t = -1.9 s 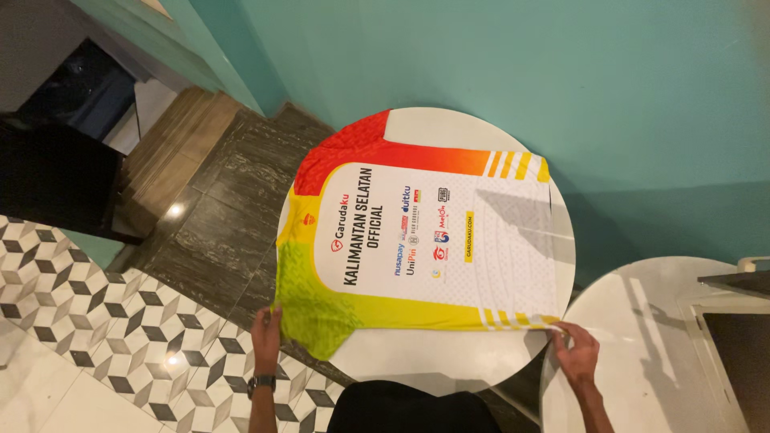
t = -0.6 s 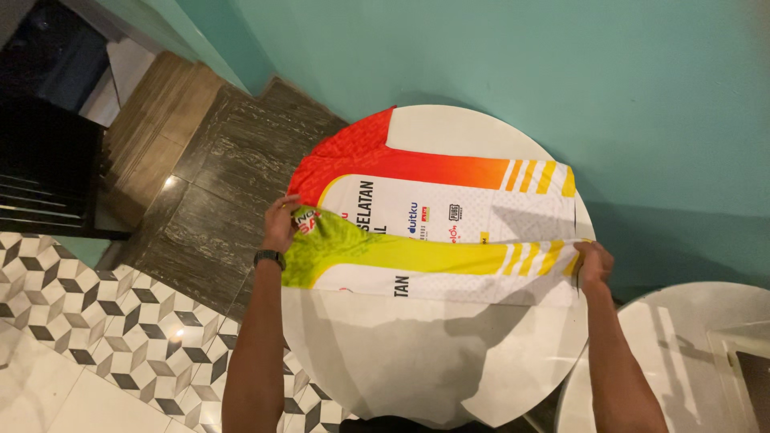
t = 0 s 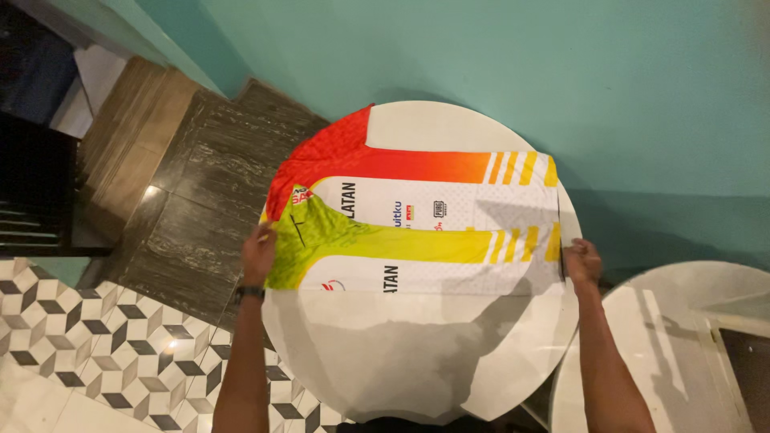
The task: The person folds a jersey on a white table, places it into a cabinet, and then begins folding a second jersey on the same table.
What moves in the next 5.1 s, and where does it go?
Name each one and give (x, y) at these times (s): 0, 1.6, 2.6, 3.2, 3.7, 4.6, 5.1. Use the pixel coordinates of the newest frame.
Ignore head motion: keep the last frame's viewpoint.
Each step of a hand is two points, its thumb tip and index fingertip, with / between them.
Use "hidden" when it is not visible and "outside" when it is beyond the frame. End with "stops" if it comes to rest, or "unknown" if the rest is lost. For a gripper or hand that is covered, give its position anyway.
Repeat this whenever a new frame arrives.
white, red and lime-green jersey: (411, 219) (409, 240) (413, 237) (409, 234) (408, 238) stops
left hand: (275, 229)/(272, 219) (292, 267)/(285, 252) (284, 234)/(280, 224) (283, 237)/(278, 236) (277, 242)/(270, 243) (367, 257)/(372, 248) (375, 263)/(377, 245)
right hand: (563, 243)/(573, 234) (412, 268)/(408, 256) (458, 228)/(458, 214) (547, 257)/(548, 248) (558, 243)/(560, 242) (549, 247)/(551, 241) (529, 241)/(537, 231)

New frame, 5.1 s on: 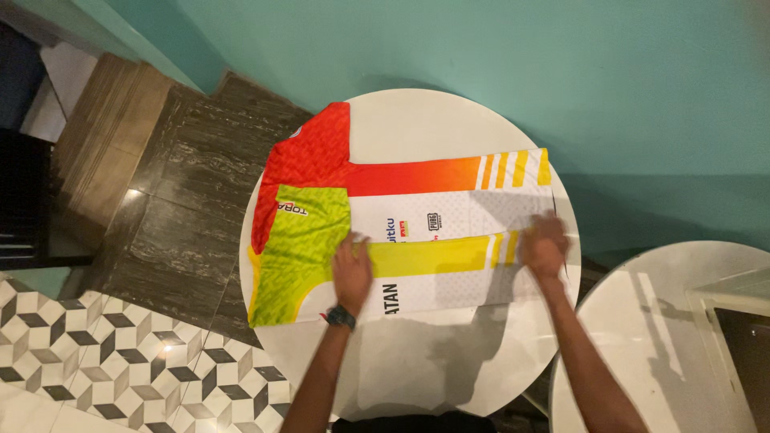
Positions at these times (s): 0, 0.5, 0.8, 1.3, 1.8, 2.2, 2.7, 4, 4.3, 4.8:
left hand: (369, 258)/(370, 239) (389, 276)/(381, 252) (315, 284)/(299, 265) (302, 303)/(282, 286) (280, 242)/(266, 233) (290, 207)/(282, 207) (285, 215)/(285, 210) (279, 286)/(286, 291) (279, 296)/(280, 295) (307, 308)/(294, 291)
right hand: (523, 229)/(530, 219) (469, 266)/(480, 243) (518, 265)/(534, 245) (518, 272)/(534, 251) (412, 226)/(414, 216) (346, 215)/(355, 211) (346, 216)/(350, 213) (353, 272)/(353, 279) (355, 279)/(360, 273) (350, 299)/(350, 274)

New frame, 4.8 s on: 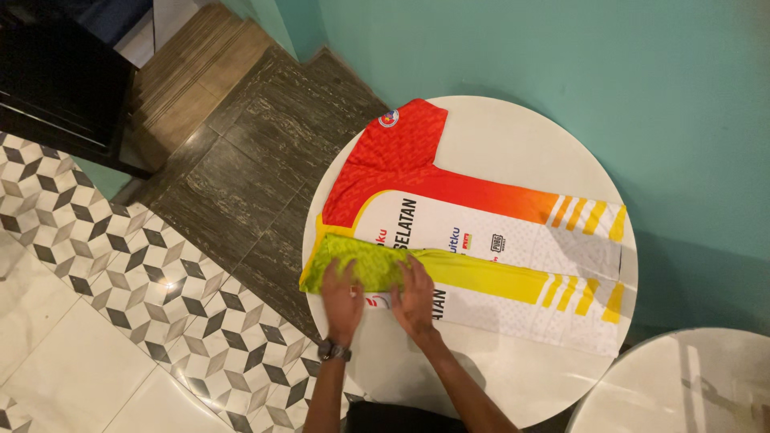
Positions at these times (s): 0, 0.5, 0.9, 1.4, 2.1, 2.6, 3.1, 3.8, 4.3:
white, red and lime-green jersey: (464, 247) (463, 243) (463, 243) (458, 248) (457, 260) (459, 267) (460, 267) (462, 265) (457, 282)
left hand: (355, 281)/(347, 262) (369, 260)/(359, 235) (348, 265)/(336, 241) (355, 273)/(347, 249) (351, 271)/(341, 249) (368, 210)/(371, 185) (349, 168)/(336, 154) (338, 162)/(334, 165) (314, 249)/(312, 247)
right hand: (397, 285)/(406, 262) (459, 280)/(476, 257) (550, 294)/(570, 275) (562, 318)/(579, 299) (585, 322)/(596, 308) (573, 243)/(585, 225) (601, 227)/(601, 207) (624, 238)/(624, 233) (603, 323)/(601, 316)

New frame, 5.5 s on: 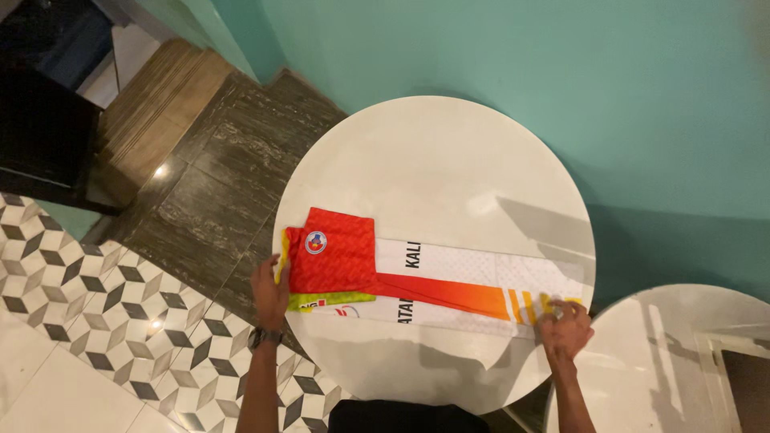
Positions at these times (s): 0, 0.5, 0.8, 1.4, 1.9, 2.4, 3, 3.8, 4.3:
left hand: (288, 266)/(280, 258) (283, 232)/(278, 229) (305, 250)/(298, 237) (317, 228)/(306, 221) (289, 295)/(290, 284) (291, 285)/(290, 274) (308, 255)/(312, 240) (334, 257)/(324, 234) (355, 266)/(347, 242)
right hand: (545, 312)/(550, 300) (523, 278)/(539, 258) (489, 277)/(507, 257) (368, 240)/(382, 225) (348, 300)/(354, 293) (352, 302)/(355, 296) (376, 269)/(381, 255) (501, 283)/(514, 262) (533, 282)/(548, 263)

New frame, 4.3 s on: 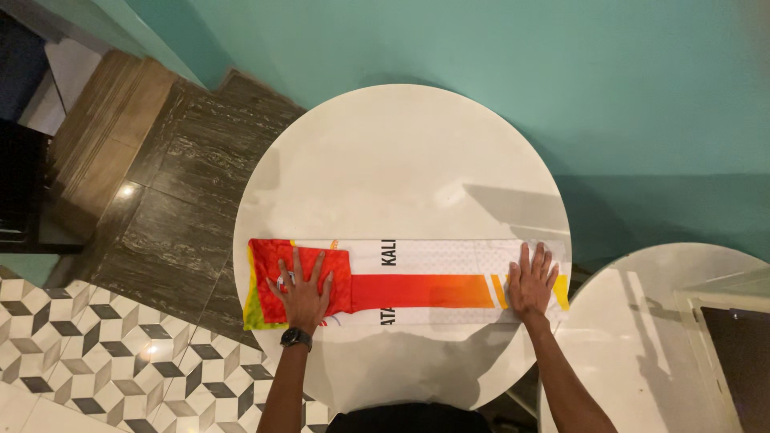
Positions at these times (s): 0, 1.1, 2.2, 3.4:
white, red and lime-green jersey: (407, 284) (415, 273) (403, 273) (367, 272)
left hand: (331, 276)/(320, 252) (409, 309)/(409, 295) (425, 303)/(424, 288) (392, 270)/(385, 253)
right hand: (514, 265)/(527, 243) (543, 261)/(555, 258) (515, 258)/(527, 235) (472, 272)/(481, 259)

